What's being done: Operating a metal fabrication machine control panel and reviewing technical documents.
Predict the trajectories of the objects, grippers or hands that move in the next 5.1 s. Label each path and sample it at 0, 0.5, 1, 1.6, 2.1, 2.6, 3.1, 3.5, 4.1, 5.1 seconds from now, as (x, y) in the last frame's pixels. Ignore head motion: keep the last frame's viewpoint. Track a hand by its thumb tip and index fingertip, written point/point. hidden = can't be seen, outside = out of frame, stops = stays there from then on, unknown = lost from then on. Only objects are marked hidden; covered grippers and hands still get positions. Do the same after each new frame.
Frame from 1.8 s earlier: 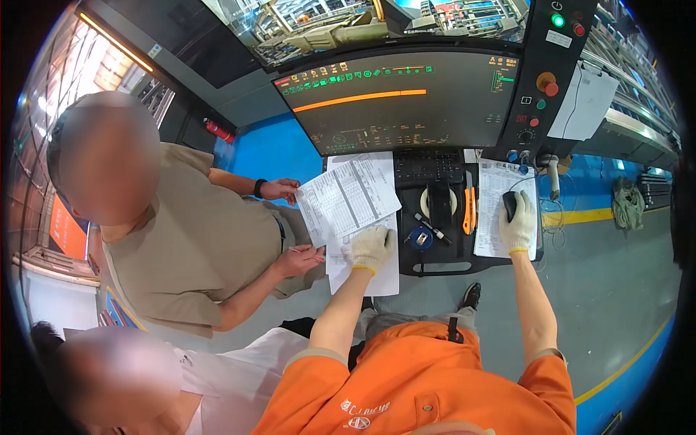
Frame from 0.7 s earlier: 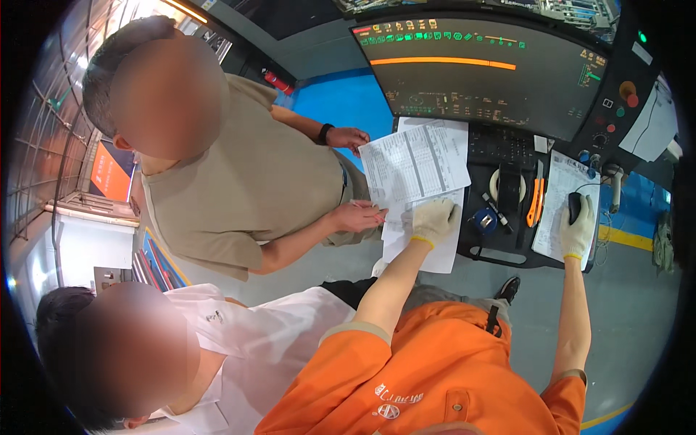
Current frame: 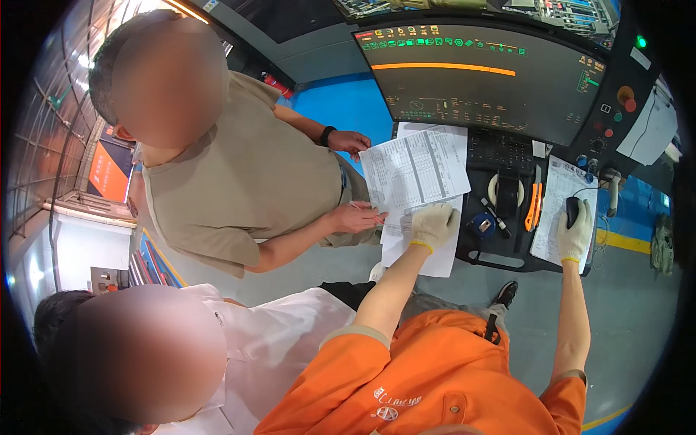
black computer mouse: (572, 210) (572, 210) (576, 216) (564, 204) (562, 192) (566, 203) stops
left hand: (454, 212)/(447, 217) (453, 211)/(444, 217) (448, 213)/(437, 217) (435, 198)/(420, 199) (432, 186)/(415, 189) (433, 195)/(417, 198) (442, 210)/(427, 216) (447, 209)/(439, 215) stops
right hand: (569, 216)/(582, 201) (567, 215)/(581, 200) (565, 219)/(576, 204) (554, 205)/(568, 199) (548, 193)/(563, 189) (555, 203)/(570, 197) (558, 214)/(573, 198) stops

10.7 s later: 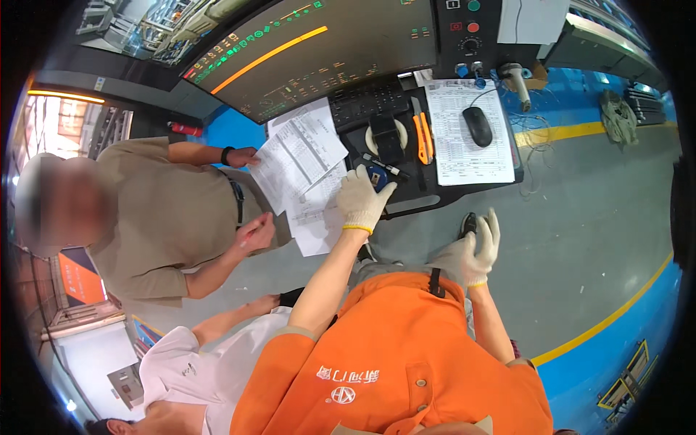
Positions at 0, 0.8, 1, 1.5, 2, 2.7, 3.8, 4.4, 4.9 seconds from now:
blue tape measure: (375, 177) (482, 252) (522, 242) (573, 153) (594, 85) (559, 30) (532, 1) (558, 14) (558, 13)
long aluminium profile: hidden hidden hidden (602, 22) (602, 22) (590, 15) (579, 4) outside outside
left hand: (389, 182)/(368, 177) (486, 256)/(482, 239) (514, 229)/(516, 238) (601, 208)/(595, 214) (595, 84)/(595, 92) (545, 26)/(549, 29) (529, 4)/(533, 9) (549, 8)/(554, 13) (550, 8)/(555, 13)
right hand: (473, 236)/(480, 217) (489, 246)/(484, 236) (524, 247)/(525, 230) (592, 213)/(586, 212) (618, 89)/(615, 82) (563, 4)/(561, 1) outside (593, 35)/(588, 26) (596, 38)/(591, 29)

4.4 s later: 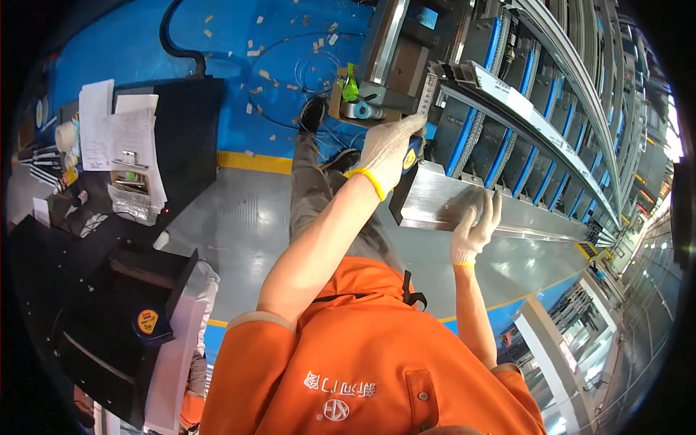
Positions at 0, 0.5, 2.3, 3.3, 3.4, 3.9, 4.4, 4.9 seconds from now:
blue tape measure: (410, 156) (414, 155) (414, 145) (328, 306) (321, 315) (265, 356) (212, 356) (162, 344)
left hand: (417, 117)/(421, 131) (420, 120)/(423, 134) (435, 133)/(436, 148) (311, 293)/(328, 287) (305, 307)/(320, 300) (246, 352)/(255, 349) (199, 353)/(199, 347) (153, 343)/(152, 334)
right hand: (470, 209)/(483, 191) (472, 211)/(490, 193) (473, 218)/(489, 196) (465, 190)/(479, 180) (459, 182)/(469, 181) (332, 245)/(330, 230) (216, 315)/(215, 306) (149, 301)/(139, 283)

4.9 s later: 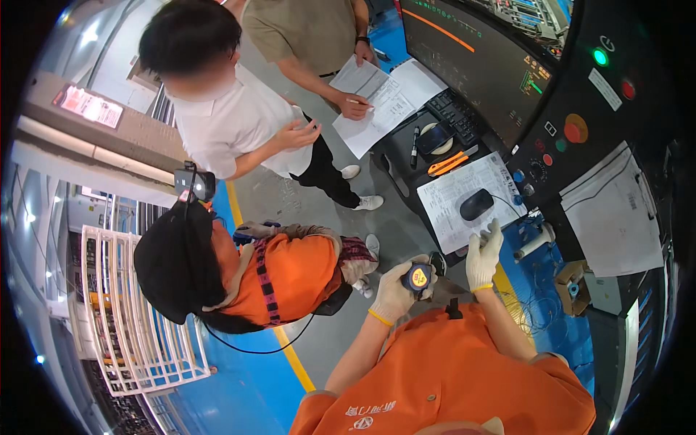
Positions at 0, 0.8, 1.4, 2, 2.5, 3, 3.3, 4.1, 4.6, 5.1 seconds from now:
blue tape measure: (419, 277) (447, 249) (420, 207) (396, 173) (396, 160) (403, 159) stops
left hand: (410, 263)/(425, 258) (459, 240)/(457, 249) (434, 218)/(430, 222) (406, 178)/(397, 163) (401, 168)/(396, 145) (403, 167)/(403, 143) stops
right hand: (474, 240)/(491, 222) (475, 233)/(498, 225) (470, 201)/(502, 198) (460, 199)/(492, 197) (462, 201)/(493, 198) (467, 208)/(495, 202) (469, 211)/(497, 207) (473, 211)/(495, 206) (469, 206)/(492, 201) (474, 209)/(492, 199)

